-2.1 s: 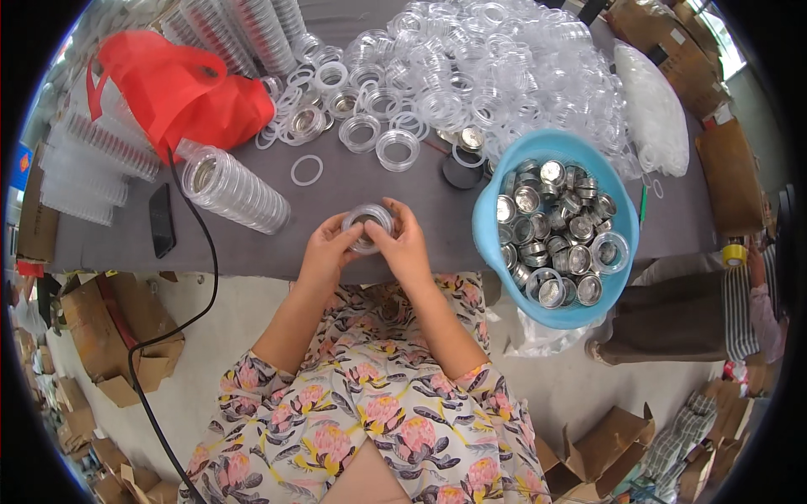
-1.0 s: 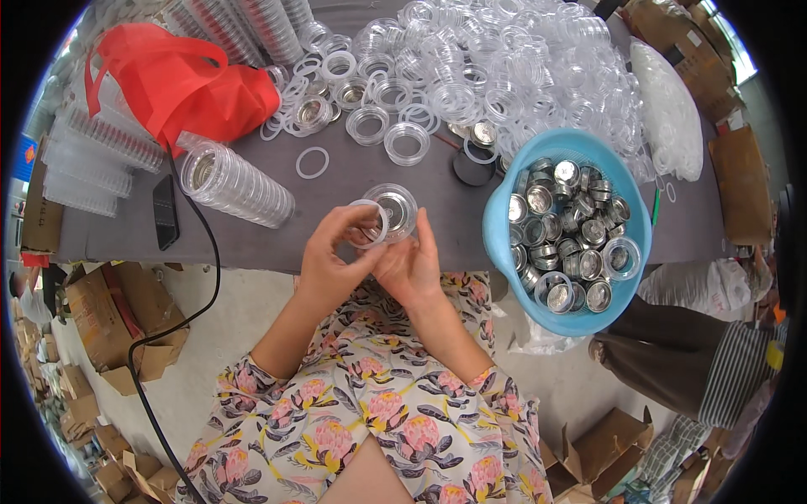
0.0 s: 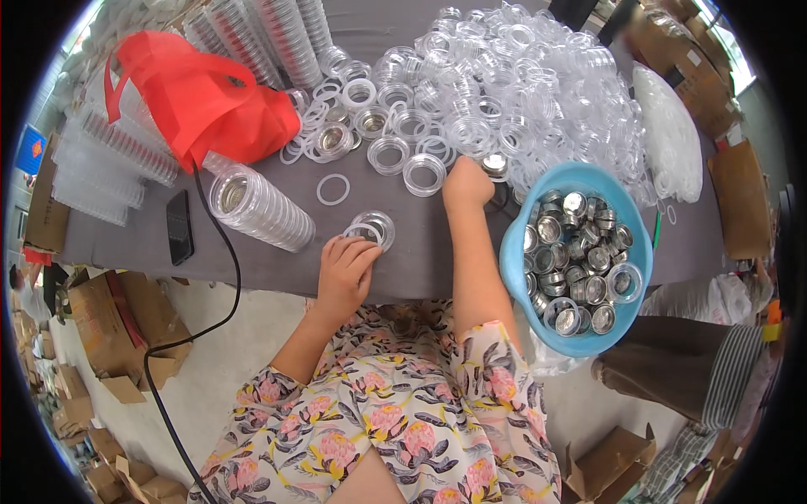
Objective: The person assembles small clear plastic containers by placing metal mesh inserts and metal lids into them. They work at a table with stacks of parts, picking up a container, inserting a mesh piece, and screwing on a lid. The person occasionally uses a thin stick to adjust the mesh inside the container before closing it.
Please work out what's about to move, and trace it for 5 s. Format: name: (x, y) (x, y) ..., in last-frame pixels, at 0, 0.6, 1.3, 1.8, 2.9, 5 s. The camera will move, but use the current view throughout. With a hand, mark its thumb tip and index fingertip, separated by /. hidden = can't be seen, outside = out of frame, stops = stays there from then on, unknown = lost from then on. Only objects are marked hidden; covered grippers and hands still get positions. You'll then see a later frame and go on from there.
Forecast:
clear plastic container with metal mesh: (373, 231) (373, 232) (372, 233) (377, 249) (382, 254) (231, 186)
thin brown stick: hidden hidden (473, 146) (490, 251) (427, 184) (443, 229)
left hand: (370, 263)/(379, 249) (368, 260)/(375, 244) (374, 248)/(376, 239) (379, 276)/(379, 268) (393, 280)/(358, 230) (243, 208)/(232, 145)
right hand: (456, 175)/(457, 172) (464, 160)/(468, 157) (459, 142)/(457, 136) (497, 215)/(460, 250) (400, 177)/(407, 228) (402, 243)/(372, 238)

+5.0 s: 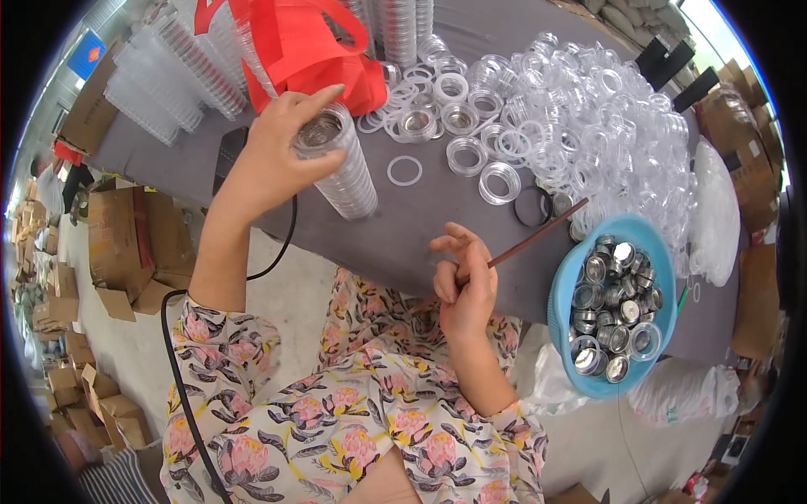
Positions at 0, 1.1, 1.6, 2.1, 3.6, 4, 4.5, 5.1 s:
clear plastic container with metal mesh: (417, 122) (453, 236) (462, 238) (462, 238) (457, 263) (453, 264) (452, 264) (457, 260)
thin brown stick: (523, 242) (492, 214) (507, 221) (547, 267) (539, 231) (520, 223) (528, 217) (542, 217)
white gasket ring: (403, 170) (403, 170) (407, 169) (453, 223) hidden hidden hidden hidden
left hand: (329, 156)/(338, 91) (420, 221)/(447, 222) (419, 198)/(420, 172) (432, 207)/(428, 195) (461, 290)/(461, 238) (463, 287)/(459, 237) (466, 283)/(456, 226) (467, 284)/(456, 226)
right hand: (474, 244)/(445, 229) (469, 241)/(469, 225) (481, 246)/(492, 230) (521, 255)/(504, 292) (510, 209)/(496, 259) (484, 196)/(469, 239) (489, 193)/(472, 241) (509, 196)/(489, 238)

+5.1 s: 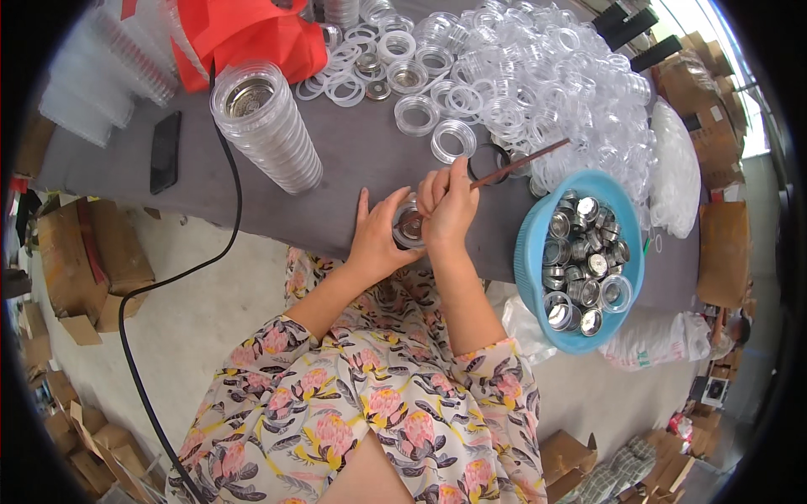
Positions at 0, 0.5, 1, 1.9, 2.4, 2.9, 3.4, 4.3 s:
clear plastic container with metal mesh: (411, 224) (403, 212) (365, 171) (411, 156) stops
thin brown stick: (501, 173) (462, 226) (460, 190) (466, 276) (453, 327) (435, 269) (442, 256) (434, 258)
left hand: (425, 248)/(406, 189) (416, 245)/(393, 185) (357, 180)/(360, 158) (411, 197)/(401, 150) (363, 244)/(364, 206) (368, 262)/(369, 207) (310, 283)/(334, 236) (258, 253)/(285, 229)
right hand: (463, 153)/(445, 199) (408, 232)/(406, 226) (432, 201)/(410, 203) (451, 277)/(430, 284) (442, 314)/(434, 303) (427, 257)/(432, 247) (438, 254)/(441, 249) (429, 248)/(442, 237)

